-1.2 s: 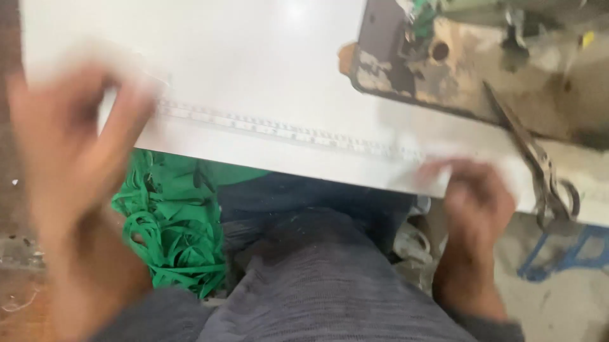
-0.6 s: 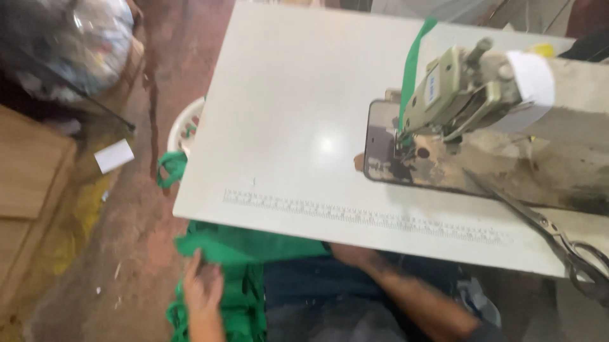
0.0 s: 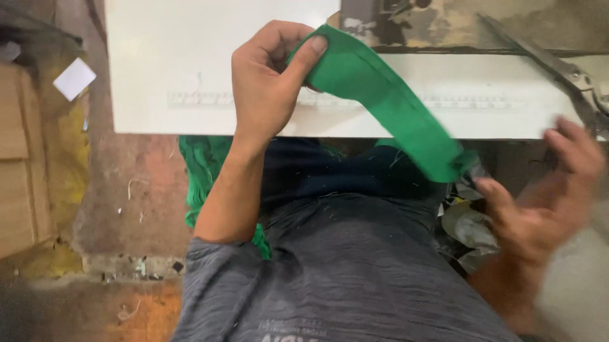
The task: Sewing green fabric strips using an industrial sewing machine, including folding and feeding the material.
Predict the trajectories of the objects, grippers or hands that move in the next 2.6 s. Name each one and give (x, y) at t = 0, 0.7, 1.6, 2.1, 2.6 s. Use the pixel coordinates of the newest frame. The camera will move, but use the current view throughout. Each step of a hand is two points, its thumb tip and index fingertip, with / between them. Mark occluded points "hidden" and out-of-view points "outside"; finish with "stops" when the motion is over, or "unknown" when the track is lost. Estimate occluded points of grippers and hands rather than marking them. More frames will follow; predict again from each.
wide green fabric strip: (392, 103) (399, 86) (396, 93) (381, 83) (374, 84)
left hand: (316, 43)/(314, 46) (346, 28)/(329, 35) (335, 79)/(330, 76) (331, 71)/(316, 69) unknown
right hand: (477, 179)/(539, 130) (387, 110)/(429, 75) (380, 104)/(384, 98) (384, 106)/(367, 91) (380, 111)/(359, 96)

